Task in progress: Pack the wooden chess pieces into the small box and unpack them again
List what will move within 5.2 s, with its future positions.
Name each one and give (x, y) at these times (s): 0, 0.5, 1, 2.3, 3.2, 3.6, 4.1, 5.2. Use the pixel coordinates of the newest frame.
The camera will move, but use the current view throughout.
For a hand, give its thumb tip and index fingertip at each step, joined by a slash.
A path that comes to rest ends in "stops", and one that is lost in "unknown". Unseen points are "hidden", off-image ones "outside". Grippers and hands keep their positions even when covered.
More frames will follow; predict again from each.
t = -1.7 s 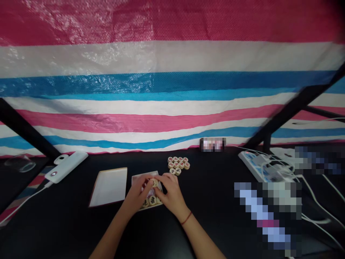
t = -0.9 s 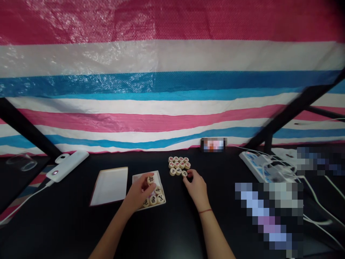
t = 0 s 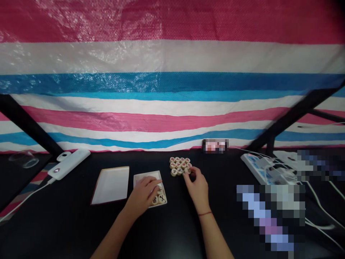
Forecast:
round wooden chess piece: (160, 190) (160, 190) (160, 190) (157, 182) (191, 174) (192, 174) hidden hidden
round wooden chess piece: hidden hidden hidden (156, 185) (149, 177) (156, 184) (181, 170) (190, 172)
left hand: (157, 187)/(163, 181) (156, 186)/(162, 184) (156, 186)/(159, 185) (156, 183)/(158, 177) (151, 179)/(151, 171) (159, 187)/(160, 178) (160, 195)/(163, 176) (161, 208)/(164, 185)
right hand: (186, 172)/(188, 168) (185, 175)/(186, 172) (175, 176)/(172, 176) (159, 189)/(156, 180) (191, 175)/(193, 171) (173, 179)/(172, 175) (182, 174)/(182, 169) (191, 173)/(194, 166)

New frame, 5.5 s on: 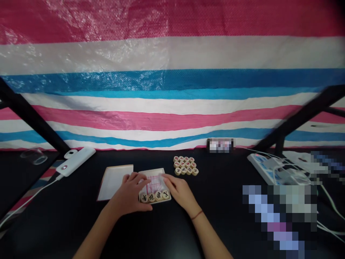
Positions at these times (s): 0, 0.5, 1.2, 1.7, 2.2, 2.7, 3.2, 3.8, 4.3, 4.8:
round wooden chess piece: (144, 198) (143, 198) (163, 176) (181, 176) (180, 178) (180, 178) hidden hidden hidden hidden
round wooden chess piece: hidden hidden (145, 184) (151, 175) (149, 178) (169, 184) (180, 177) stops
left hand: (149, 208)/(152, 182) (146, 205)/(146, 196) (149, 185)/(149, 183) (155, 176)/(152, 173) (154, 180)/(152, 172) (164, 193)/(167, 178) (152, 182)/(154, 179) (149, 181)/(152, 180) (154, 189)/(152, 195) (154, 190)/(151, 196)
right hand: (167, 178)/(162, 181) (164, 177)/(162, 185) (165, 180)/(162, 175) (181, 178)/(178, 173) (180, 179)/(179, 176) (170, 187)/(167, 180) (183, 181)/(180, 176) (181, 181)/(181, 180) (161, 188)/(161, 185) (164, 187)/(162, 184)

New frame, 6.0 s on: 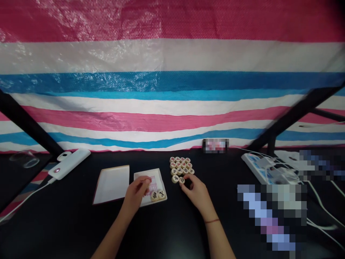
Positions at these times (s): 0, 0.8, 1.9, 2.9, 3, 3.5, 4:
round wooden chess piece: (148, 181) (182, 175) (183, 179) stops
round wooden chess piece: (155, 195) (155, 195) (155, 195) (154, 198) (154, 198) (159, 191) (194, 178)
round wooden chess piece: hidden hidden hidden hidden hidden (156, 194) (149, 182)
left hand: (149, 179)/(151, 181) (158, 194)/(160, 181) (157, 202)/(158, 195) (158, 203)/(156, 197) (157, 199)/(156, 199) (160, 193)/(161, 191) (151, 184)/(155, 178)
right hand: (183, 182)/(184, 180) (182, 178)/(182, 174) (183, 182)/(184, 182) (161, 190)/(158, 186) (162, 190)/(159, 185) (159, 195)/(157, 188) (193, 179)/(194, 171)

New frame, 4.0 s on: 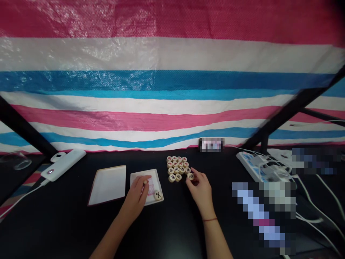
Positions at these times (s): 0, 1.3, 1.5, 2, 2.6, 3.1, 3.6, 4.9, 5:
round wooden chess piece: (146, 182) (185, 177) stops
round wooden chess piece: (157, 195) (157, 195) (157, 195) (157, 195) (157, 195) (157, 197) (159, 195) (189, 177) (191, 179)
left hand: (148, 184)/(152, 177) (158, 197)/(159, 185) (157, 198)/(159, 187) (157, 199)/(159, 189) (157, 199)/(159, 192) (157, 201)/(162, 194) (159, 196)/(165, 190) (158, 192)/(157, 183) (158, 193)/(158, 184)
right hand: (189, 178)/(190, 169) (187, 178)/(186, 173) (186, 180)/(185, 176) (185, 181)/(184, 176) (185, 180)/(186, 179) (160, 188)/(153, 190) (163, 188)/(156, 189) (185, 177)/(183, 176) (167, 188)/(166, 186)

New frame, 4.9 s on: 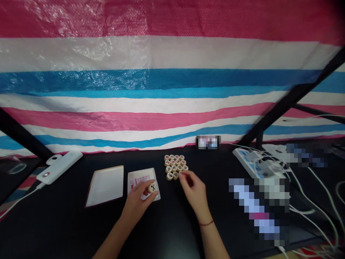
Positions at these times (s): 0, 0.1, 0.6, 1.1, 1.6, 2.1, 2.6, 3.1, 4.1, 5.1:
small white box tray: (143, 186) (143, 186) (143, 186) (143, 186) (143, 186) (143, 185) (142, 185) (144, 184) (146, 176) (146, 176)
folded paper chessboard with red lines: (142, 181) (142, 181) (142, 181) (142, 181) (142, 181) (142, 181) (138, 186) (183, 195) (184, 193) (184, 193)
round wooden chess piece: (153, 188) (153, 189) (171, 175) (189, 176) stops
left hand: (155, 190)/(154, 182) (155, 192)/(156, 183) (159, 197)/(161, 183) (157, 200)/(157, 191) (156, 201)/(157, 191) (149, 191)/(154, 185) (128, 180)/(132, 172) (139, 182)/(140, 172) (149, 200)/(147, 206) (150, 198)/(146, 208)
right hand: (181, 175)/(180, 174) (163, 187)/(163, 185) (174, 178)/(174, 174) (188, 178)/(189, 174) (187, 178)/(189, 175) (163, 177)/(158, 175) (140, 180)/(141, 178) (185, 186)/(183, 180) (152, 199)/(153, 203) (154, 199)/(158, 207)

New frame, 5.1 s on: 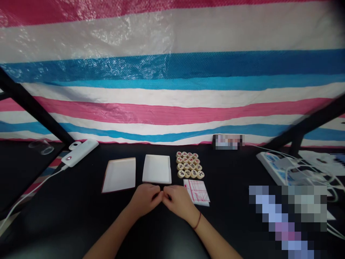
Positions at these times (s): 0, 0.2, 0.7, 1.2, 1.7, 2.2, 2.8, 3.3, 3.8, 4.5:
small white box tray: (157, 169) (157, 169) (157, 169) (157, 169) (158, 176) (159, 182) (161, 183) (160, 183) (162, 190) (162, 189)
folded paper chessboard with red lines: (197, 192) (197, 192) (193, 191) (186, 192) (155, 180) (154, 184) (149, 199) stops
stacked pair of wooden chess pieces: (179, 155) (179, 155) (179, 155) (179, 155) (179, 155) (179, 155) (179, 153) (179, 151) (154, 178) (157, 173)
left hand: (160, 192)/(156, 201) (160, 192)/(155, 201) (160, 190)/(160, 195) (156, 185)/(155, 186) (144, 179)/(146, 170) (145, 183)/(147, 170) (146, 182)/(148, 172) (144, 180)/(148, 171) (149, 185)/(152, 174) (155, 174)/(155, 171)
right hand: (164, 194)/(167, 202) (165, 193)/(168, 201) (190, 195)/(189, 193) (195, 198)/(190, 194) (154, 191)/(155, 186) (155, 192)/(156, 189) (176, 156)/(176, 152) (176, 154)/(176, 152) (158, 175)/(153, 172) (162, 175)/(157, 175)

